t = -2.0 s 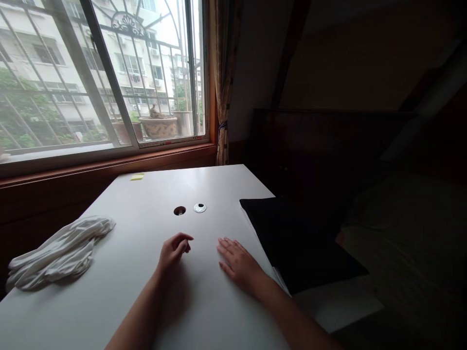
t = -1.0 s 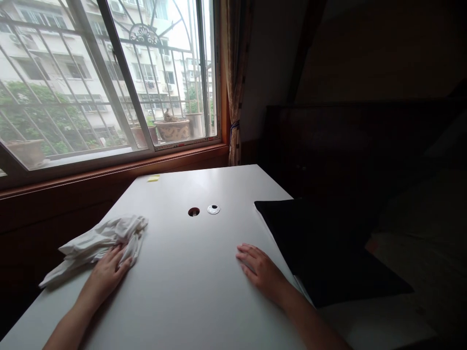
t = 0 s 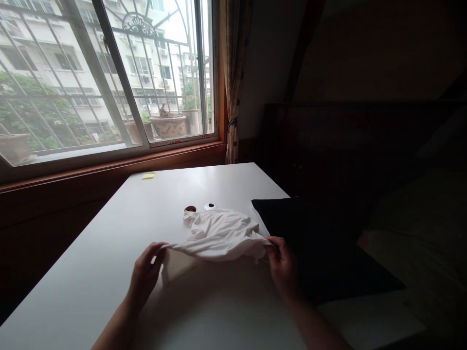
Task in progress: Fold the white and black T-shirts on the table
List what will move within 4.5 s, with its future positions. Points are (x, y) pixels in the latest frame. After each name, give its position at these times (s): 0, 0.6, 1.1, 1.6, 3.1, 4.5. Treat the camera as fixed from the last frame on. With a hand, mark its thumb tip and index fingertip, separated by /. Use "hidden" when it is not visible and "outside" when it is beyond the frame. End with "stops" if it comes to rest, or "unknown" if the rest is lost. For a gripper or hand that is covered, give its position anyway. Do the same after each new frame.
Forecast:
white T-shirt: (220, 236) (214, 248) (197, 246) (210, 260) (208, 292) (204, 307)
left hand: (166, 251)/(168, 249) (168, 252)/(169, 253) (124, 240)/(129, 236) (174, 251)/(174, 242) (154, 251)/(158, 244) (138, 251)/(140, 233)
right hand: (267, 245)/(264, 241) (248, 261)/(243, 254) (243, 260)/(237, 256) (232, 274)/(230, 276) unknown

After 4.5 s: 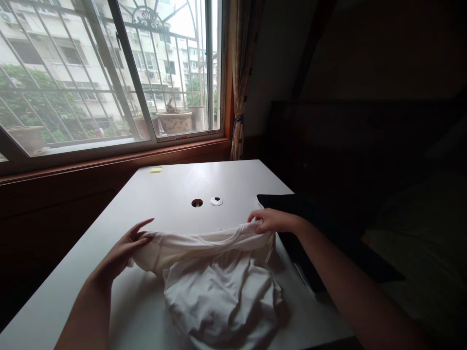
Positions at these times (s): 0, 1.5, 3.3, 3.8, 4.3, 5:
white T-shirt: (217, 282) (209, 250) (192, 266) (197, 274) (203, 283) (197, 293)
left hand: (154, 235)/(154, 220) (172, 252)/(174, 247) unknown
right hand: (258, 228)/(249, 222) (240, 238)/(239, 244) (252, 245)/(247, 244) unknown

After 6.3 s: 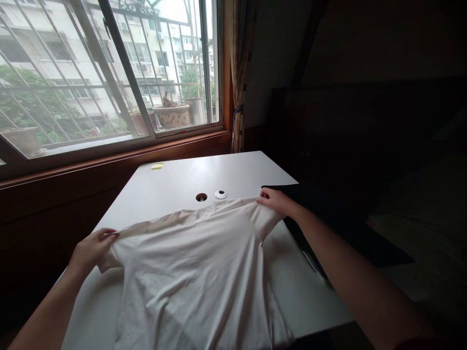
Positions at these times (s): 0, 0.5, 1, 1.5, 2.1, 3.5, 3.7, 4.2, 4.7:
white T-shirt: (197, 280) (198, 284) (203, 280) (203, 277) (207, 277) (214, 273) (212, 272) (212, 268) (210, 263)
left hand: (118, 234)/(117, 234) (148, 234)/(151, 228) (173, 226)/(169, 214) (171, 229)/(164, 215) (178, 226)/(174, 216) (186, 219)/(176, 208) (184, 216)/(175, 207) (183, 213)/(174, 204) unknown
right hand: (257, 200)/(262, 202) (250, 200)/(250, 200) (210, 224)/(210, 210) (219, 219)/(217, 207) (231, 207)/(231, 199) (217, 215)/(219, 201) (215, 213)/(217, 199) unknown

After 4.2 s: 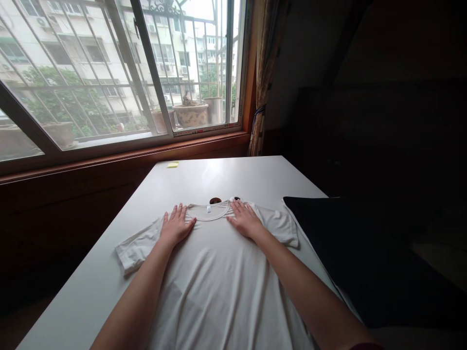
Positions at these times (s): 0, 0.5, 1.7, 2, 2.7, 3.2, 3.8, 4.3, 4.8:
white T-shirt: (222, 282) (220, 276) (218, 261) (219, 260) (218, 265) (217, 249) (217, 243) (215, 251) (214, 255)

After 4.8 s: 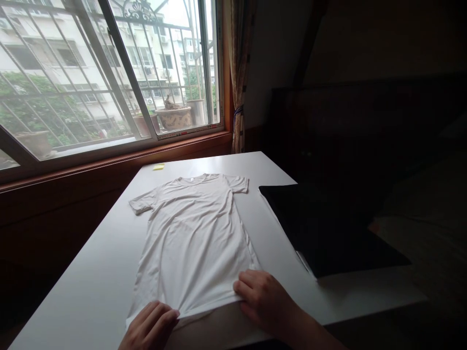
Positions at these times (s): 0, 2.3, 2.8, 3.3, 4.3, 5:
white T-shirt: (196, 239) (198, 245) stops
right hand: (245, 300)/(241, 300) (296, 305)/(291, 308) (298, 310)/(295, 316) (265, 250)/(256, 251) (246, 213)/(246, 214) (242, 206)/(241, 205)

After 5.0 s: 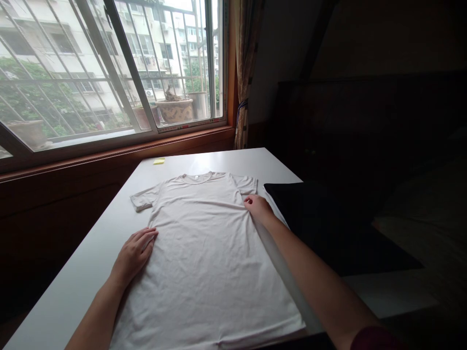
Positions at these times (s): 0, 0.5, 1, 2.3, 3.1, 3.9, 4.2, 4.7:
white T-shirt: (203, 245) (203, 244) (204, 244) (210, 241) (208, 236) (206, 233) (205, 233) (202, 238)
left hand: (154, 241)/(159, 234) (145, 246)/(152, 238) (144, 245)/(149, 239) (176, 211)/(171, 201) (173, 201)/(169, 194) (174, 202)/(169, 195) (174, 202)/(169, 195) (170, 204)/(165, 197)
right hand: (246, 203)/(245, 203) (253, 202)/(250, 198) (245, 243)/(241, 226) (242, 187)/(245, 182) (230, 184)/(230, 177) (246, 175)/(250, 170) (219, 188)/(220, 180) (218, 209)/(221, 197)

